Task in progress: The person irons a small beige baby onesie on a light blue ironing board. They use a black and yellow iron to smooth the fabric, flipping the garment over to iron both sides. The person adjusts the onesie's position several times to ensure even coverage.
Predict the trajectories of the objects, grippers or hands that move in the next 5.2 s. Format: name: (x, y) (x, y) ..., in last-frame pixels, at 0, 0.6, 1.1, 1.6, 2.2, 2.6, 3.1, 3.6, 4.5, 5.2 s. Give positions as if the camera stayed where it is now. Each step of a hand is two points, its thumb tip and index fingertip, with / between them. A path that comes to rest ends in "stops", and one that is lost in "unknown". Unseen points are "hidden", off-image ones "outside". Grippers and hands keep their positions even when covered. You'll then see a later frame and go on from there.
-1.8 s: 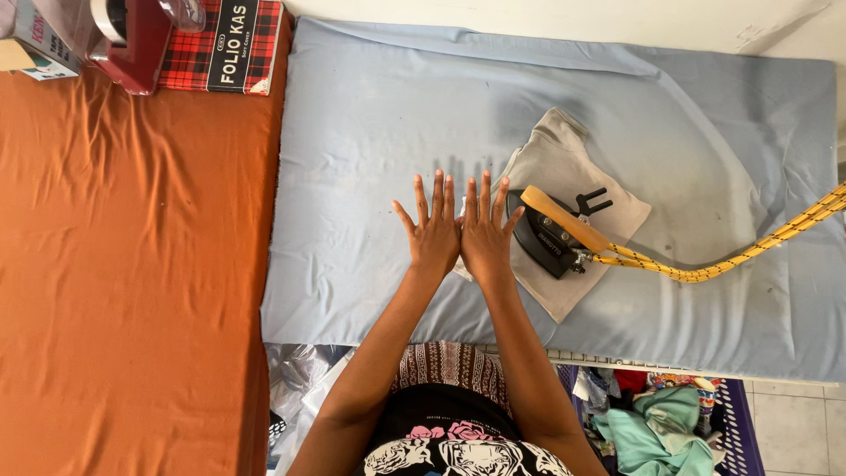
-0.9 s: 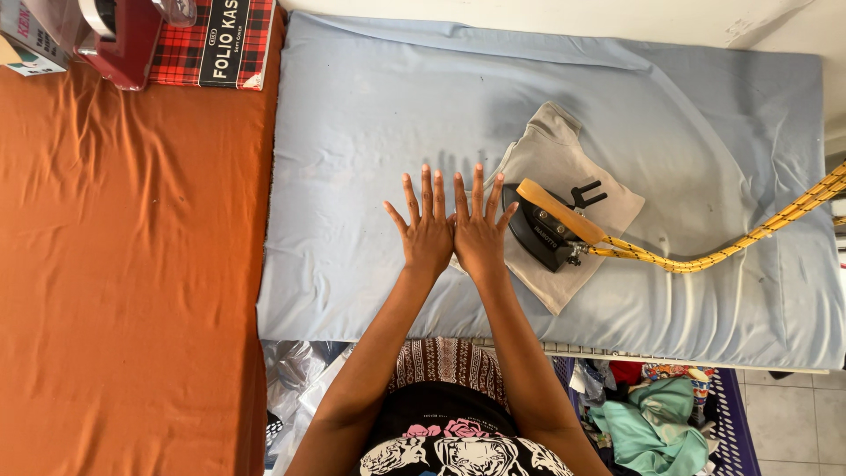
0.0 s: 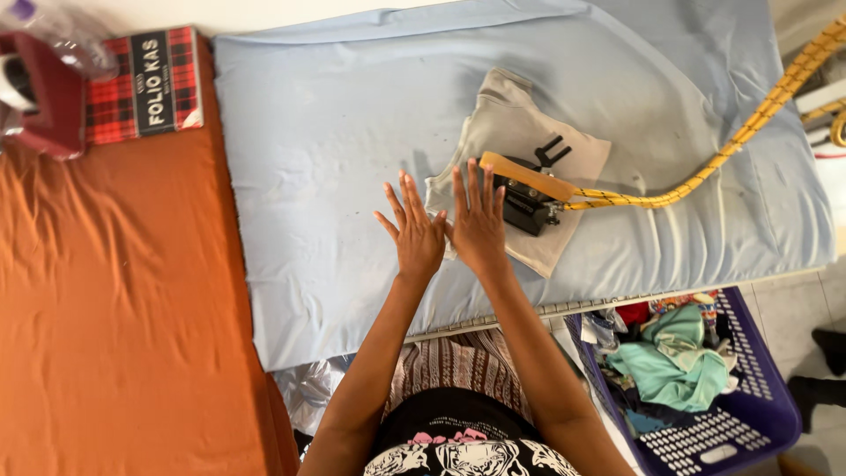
black iron with yellow handle: (522, 194) (521, 204) (516, 179) (504, 182) (520, 175) (522, 190) (523, 190) (521, 188) (523, 186) (512, 175)
left hand: (444, 210)/(407, 180) (454, 212)/(443, 182) (457, 212)/(452, 185) (440, 219)/(435, 192) (445, 243)/(443, 213) (446, 233)/(443, 202) (449, 235)/(447, 203) (449, 234)/(446, 203) (449, 234)/(447, 203) (440, 243)/(438, 212)
right hand: (441, 210)/(458, 167) (544, 211)/(539, 189) (537, 184)/(531, 163) (522, 184)/(515, 162) (535, 180)/(543, 161) (539, 198)/(540, 180) (545, 197)/(549, 184) (544, 195)/(548, 181) (542, 193)/(548, 179) (524, 167)/(531, 154)

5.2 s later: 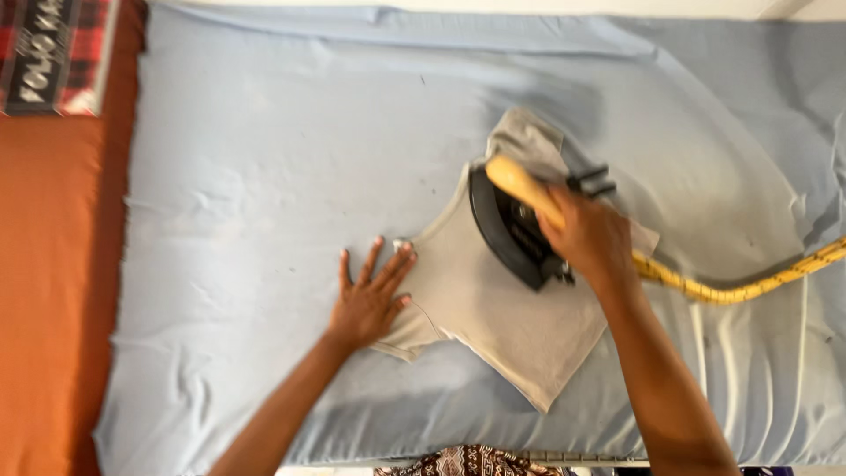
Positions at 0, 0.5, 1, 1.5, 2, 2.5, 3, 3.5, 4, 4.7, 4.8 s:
black iron with yellow handle: (521, 222) (523, 339) (522, 276) (481, 265) (539, 221) (548, 212) (530, 167) (569, 222) (595, 276) (553, 207) (559, 204)
left hand: (412, 297)/(414, 254) (405, 262)/(372, 227) (386, 265)/(359, 267) (381, 234)/(370, 203) (412, 199)/(396, 184) (409, 198)/(393, 183) (410, 203)/(393, 190) (406, 202)/(389, 183) (501, 176)/(507, 139) (473, 138)/(485, 101) (467, 135)/(486, 97)
right hand: (539, 212)/(552, 195) (553, 348)/(535, 316) (535, 271)/(529, 237) (492, 256)/(500, 235) (566, 204)/(578, 198) (572, 202)/(566, 170) (547, 146)/(550, 117) (601, 207)/(607, 170) (606, 275)/(618, 239) (562, 202)/(570, 169) (565, 197)/(580, 168)

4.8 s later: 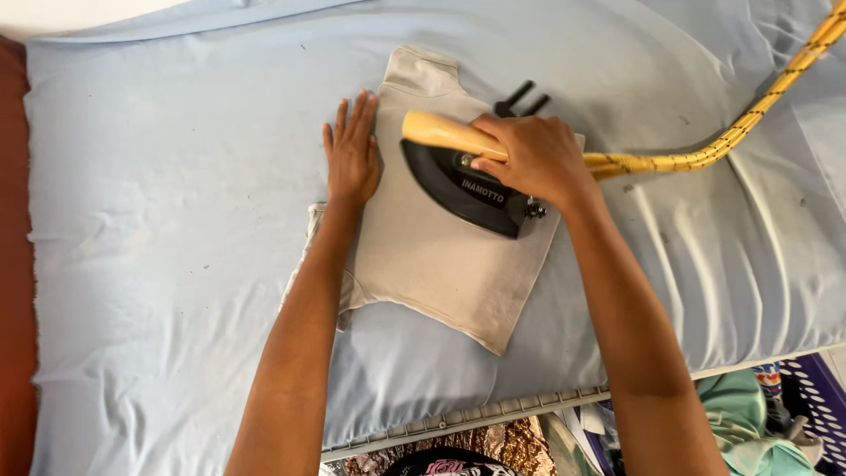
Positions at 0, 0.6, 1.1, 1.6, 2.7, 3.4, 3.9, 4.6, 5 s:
black iron with yellow handle: (471, 177) (467, 153) (443, 132) (447, 147) (429, 145) (466, 151) (505, 203) (472, 267) (424, 190)
left hand: (367, 139)/(373, 95) (380, 140)/(379, 102) (372, 144)/(372, 107) (370, 145)/(374, 108) (363, 174)/(362, 141) (364, 178)/(365, 147) (361, 174)/(362, 142) (303, 214)/(291, 187) (311, 253)/(294, 265)
right hand: (474, 168)/(479, 133) (463, 132)/(478, 109) (435, 95)/(439, 61) (439, 119)/(438, 84) (431, 115)/(438, 83) (491, 127)/(491, 102) (536, 176)/(534, 153) (503, 254)/(482, 227) (438, 164)/(442, 141)

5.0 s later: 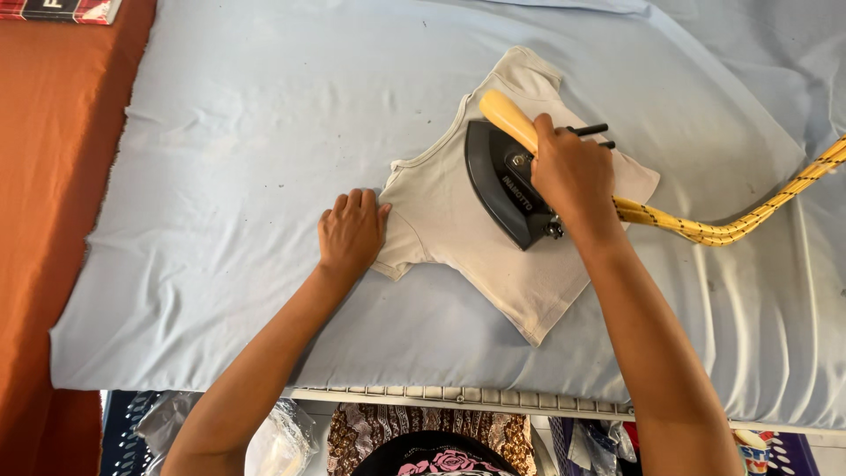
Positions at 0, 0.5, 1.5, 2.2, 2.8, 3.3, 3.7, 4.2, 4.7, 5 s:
black iron with yellow handle: (512, 177) (481, 233) (545, 197) (528, 136) (550, 183) (621, 203) (593, 217) (557, 271) (538, 240) (565, 170)
left hand: (388, 204)/(368, 210) (368, 250)/(355, 229) (447, 209)/(457, 170) (456, 141)/(464, 106) (468, 149)/(475, 127) (463, 150)/(471, 128) (440, 170)/(452, 147) (422, 177)/(430, 160) stops
right hand: (533, 158)/(545, 138) (501, 226)/(491, 202) (578, 174)/(583, 152) (536, 103)/(562, 87) (560, 157)/(586, 151) (644, 188)/(675, 178) (611, 201)/(624, 168) (571, 286)/(558, 247) (551, 228)/(564, 199) (581, 149)/(607, 132)

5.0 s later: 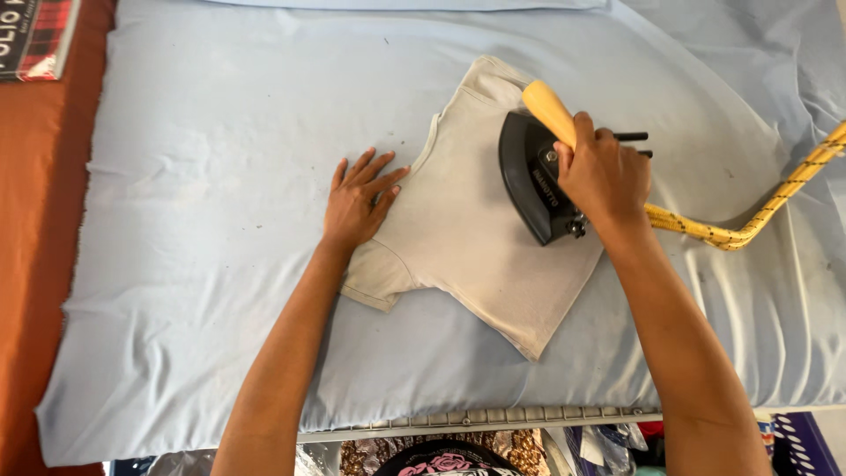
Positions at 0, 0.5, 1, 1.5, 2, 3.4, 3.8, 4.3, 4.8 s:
black iron with yellow handle: (545, 169) (503, 143) (495, 161) (486, 219) (444, 230) (493, 238) (493, 191) (509, 167) (567, 219)
left hand: (398, 187)/(405, 170) (398, 186)/(404, 170) (392, 184)/(381, 187) (382, 188)/(366, 191) (360, 180)/(355, 173) (404, 187)/(416, 155) (398, 191)/(416, 158) (435, 203)/(446, 174) (433, 201)/(442, 174)
right hand: (559, 147)/(583, 127) (511, 112)/(531, 102) (505, 134)/(522, 121) (487, 210)/(489, 171) (450, 218)/(449, 183) (498, 223)/(499, 171) (499, 171)/(495, 128) (516, 145)/(510, 94) (585, 205)/(587, 158)

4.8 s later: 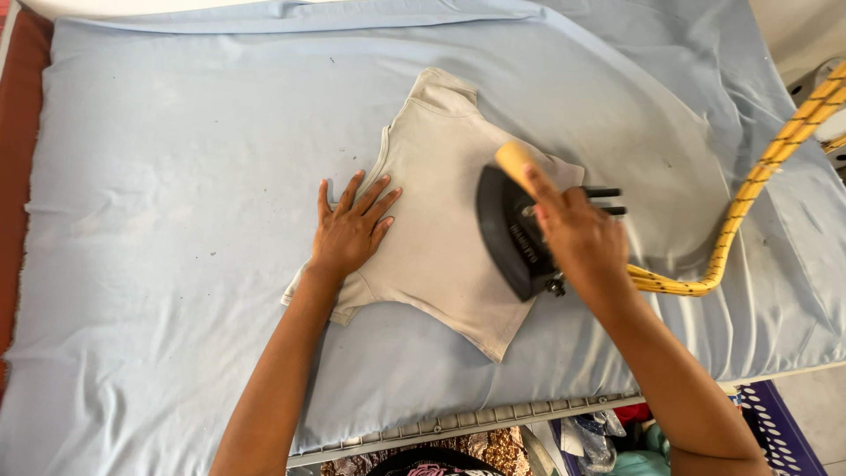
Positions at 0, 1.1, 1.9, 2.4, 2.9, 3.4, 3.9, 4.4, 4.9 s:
black iron with yellow handle: (521, 225) (500, 179) (457, 162) (458, 234) (465, 222) (449, 179) (449, 222) (438, 266) (421, 262)
left hand: (392, 219)/(398, 191) (390, 217)/(394, 188) (380, 208)/(377, 189) (374, 210)/(373, 189) (359, 220)/(368, 189) (337, 200)/(325, 182) (341, 203)/(323, 209) (329, 190)/(324, 200) (337, 177)/(333, 176)
right hand: (536, 210)/(532, 165) (501, 160)/(497, 120) (466, 144)/(437, 102) (481, 213)/(433, 186) (458, 220)/(435, 184) (440, 163)/(452, 109) (469, 195)/(462, 172) (455, 249)/(436, 226) (441, 235)/(426, 214)

